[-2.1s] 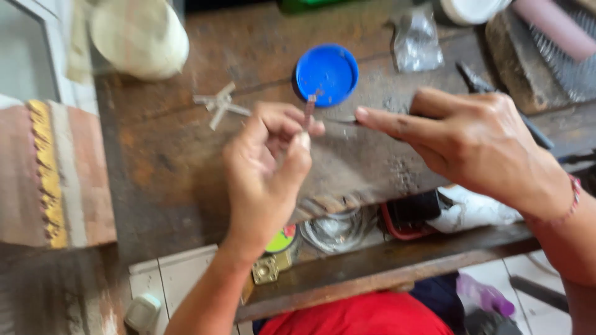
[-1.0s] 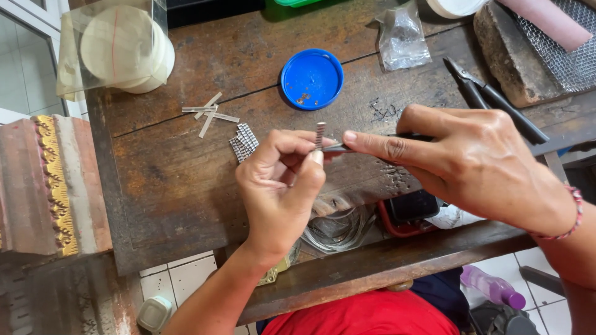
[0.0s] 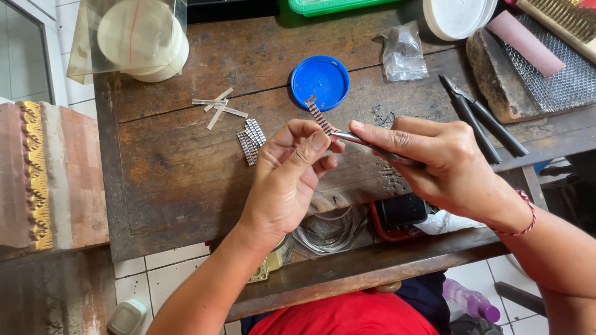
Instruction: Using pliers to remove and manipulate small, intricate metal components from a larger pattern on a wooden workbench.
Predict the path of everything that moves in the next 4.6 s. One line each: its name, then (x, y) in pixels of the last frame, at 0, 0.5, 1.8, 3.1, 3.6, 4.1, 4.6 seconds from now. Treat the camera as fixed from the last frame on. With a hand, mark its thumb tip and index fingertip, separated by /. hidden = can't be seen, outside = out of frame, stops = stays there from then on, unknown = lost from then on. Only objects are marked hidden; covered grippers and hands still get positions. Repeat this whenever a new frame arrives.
pointed pliers with one black grip and one bare handle: (382, 152) (378, 145) (385, 144) hidden (421, 155) stops
left hand: (322, 142)/(320, 138) (321, 139)/(320, 135) (329, 139)/(327, 133) (313, 129)/(312, 137) (322, 135)/(316, 142) stops
right hand: (379, 152)/(356, 125) (380, 145)/(349, 125) (396, 138)/(360, 120) (496, 212)/(516, 193) (404, 193)/(376, 152) unknown

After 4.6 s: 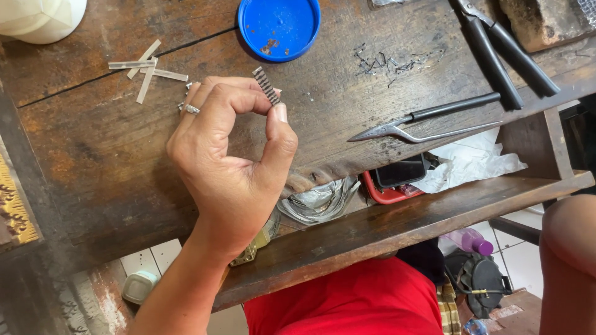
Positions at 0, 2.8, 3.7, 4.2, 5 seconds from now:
small ridged metal strip: (266, 87) (223, 98) (266, 110) (295, 51) (249, 50)
pointed pliers with one black grip and one bare handle: (419, 124) (419, 124) (438, 56) (396, 96) (377, 108)
left hand: (274, 106)/(268, 117) (232, 116)/(229, 120) (252, 122)/(251, 110) (273, 61)/(271, 59) (211, 39)/(210, 57)
right hand: (568, 189)/(545, 167) (570, 199)/(516, 149) (502, 48)/(473, 71) (439, 78)/(346, 93) (412, 96)/(336, 109)

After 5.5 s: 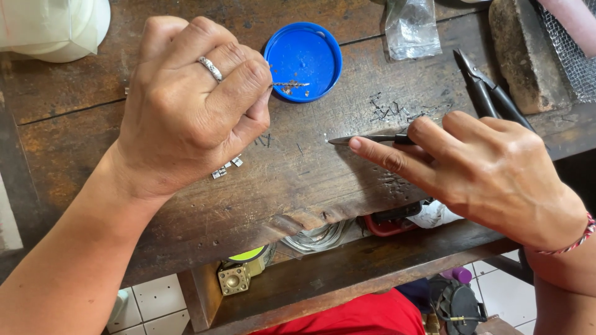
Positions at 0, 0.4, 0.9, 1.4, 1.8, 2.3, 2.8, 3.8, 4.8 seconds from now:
small ridged metal strip: (289, 85) (287, 83) (289, 83) (297, 88) (298, 88) (296, 85) (296, 84) (286, 77) (308, 124)
pointed pliers with one black grip and one bare handle: (393, 140) (393, 135) (391, 143) (389, 148) (388, 154) (396, 139) (389, 145) (385, 141) (380, 136)
left hand: (245, 74)/(249, 90) (237, 70)/(247, 90) (244, 71)/(251, 85) (253, 70)/(257, 89) (245, 70)/(254, 90) (257, 67)/(255, 85) (236, 66)/(250, 83) (230, 60)/(240, 76) (285, 132)/(288, 141)
right hand: (422, 130)/(351, 138) (429, 127)/(354, 136) (423, 135)/(354, 142) (424, 152)/(352, 143) (430, 158)/(354, 150) (445, 137)/(359, 135) (426, 139)/(351, 138) (418, 152)/(344, 139) (411, 147)/(340, 135)

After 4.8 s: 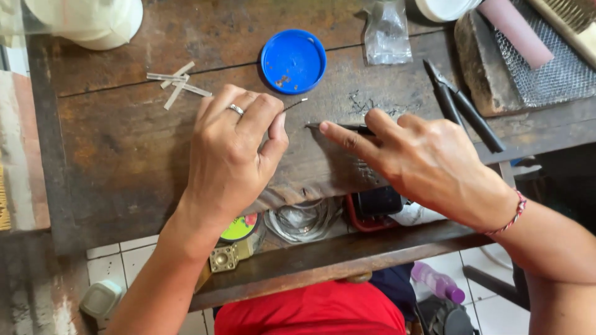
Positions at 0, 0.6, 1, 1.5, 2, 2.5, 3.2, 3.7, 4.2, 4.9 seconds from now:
small ridged metal strip: (293, 105) (314, 121) (316, 119) (317, 119) (294, 89) (319, 95) (325, 107) (321, 114) (324, 123) (324, 129)
pointed pliers with one black grip and one bare handle: (360, 129) (361, 134) (360, 135) (358, 136) (364, 135) (389, 138) (382, 144) (381, 146) (381, 148) (385, 152)
left hand: (275, 112)/(276, 118) (299, 129)/(299, 127) (300, 128)/(300, 127) (299, 131)/(300, 128) (289, 114)/(289, 118) (318, 122)/(316, 125) (327, 133)/(320, 136) (322, 135)/(318, 140) (324, 142)/(319, 144) (323, 144)/(319, 150)
right hand: (385, 138)/(324, 123) (384, 132)/(324, 127) (362, 139)/(324, 127) (376, 138)/(324, 128) (380, 132)/(341, 120) (389, 139)/(360, 115) (384, 147)/(353, 124) (386, 149)/(355, 128) (388, 150)/(356, 131) (397, 153)/(358, 133)

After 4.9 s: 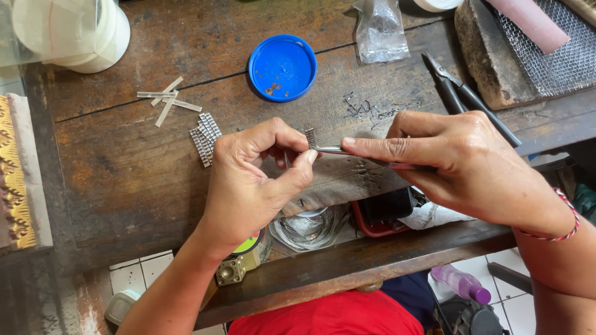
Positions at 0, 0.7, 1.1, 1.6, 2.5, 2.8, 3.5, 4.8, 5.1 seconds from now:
small ridged metal strip: (310, 139) (296, 125) (295, 125) (304, 104) (149, 93) (167, 93) (202, 102) (309, 146) (311, 148)
pointed pliers with one black grip and one bare handle: (377, 159) (368, 154) (368, 155) (366, 148) (347, 122) (334, 149) (329, 158) (362, 168) (364, 167)
left hand: (311, 154)/(306, 161) (308, 150)/(299, 154) (310, 151)/(301, 156) (306, 142)/(304, 134) (150, 115)/(142, 132) (162, 120)/(155, 137) (207, 133)/(204, 140) (297, 172)/(292, 171) (298, 170)/(291, 173)
right hand: (391, 159)/(346, 141) (379, 149)/(343, 138) (378, 151)/(344, 138) (383, 141)/(344, 127) (360, 130)/(312, 120) (365, 155)/(300, 144) (351, 153)/(306, 136) (386, 164)/(338, 158) (386, 168)/(339, 158)

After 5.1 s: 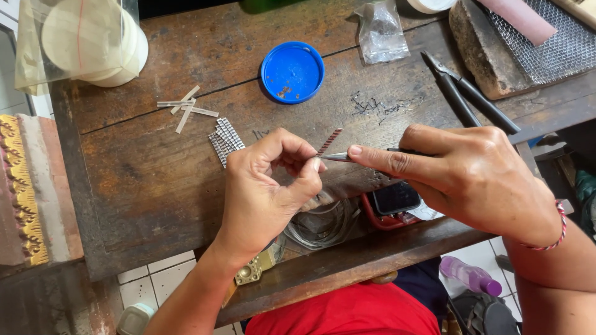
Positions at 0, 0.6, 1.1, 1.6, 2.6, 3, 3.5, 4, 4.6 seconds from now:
small ridged metal strip: (329, 142) (288, 128) (296, 127) (293, 126) (303, 123) (296, 127) (297, 136) (291, 141) (305, 129)
pointed pliers with one black grip and one bare handle: (379, 158) (355, 162) (356, 162) (357, 163) (367, 168) (360, 167) (365, 171) (383, 167) (374, 164)
left hand: (317, 164)/(311, 167) (299, 150)/(297, 154) (306, 150)/(302, 151) (305, 150)/(303, 153) (311, 152)/(312, 145) (311, 152)/(307, 147) (316, 159)/(309, 153) (314, 158)/(312, 148) (297, 146)/(293, 96)
right hand: (399, 158)/(355, 150) (376, 157)/(339, 138) (379, 163)/(344, 139) (379, 158)/(341, 137) (377, 166)/(346, 141) (374, 162)/(343, 141) (367, 175)/(345, 143) (384, 163)/(360, 137) (381, 160)/(353, 135)

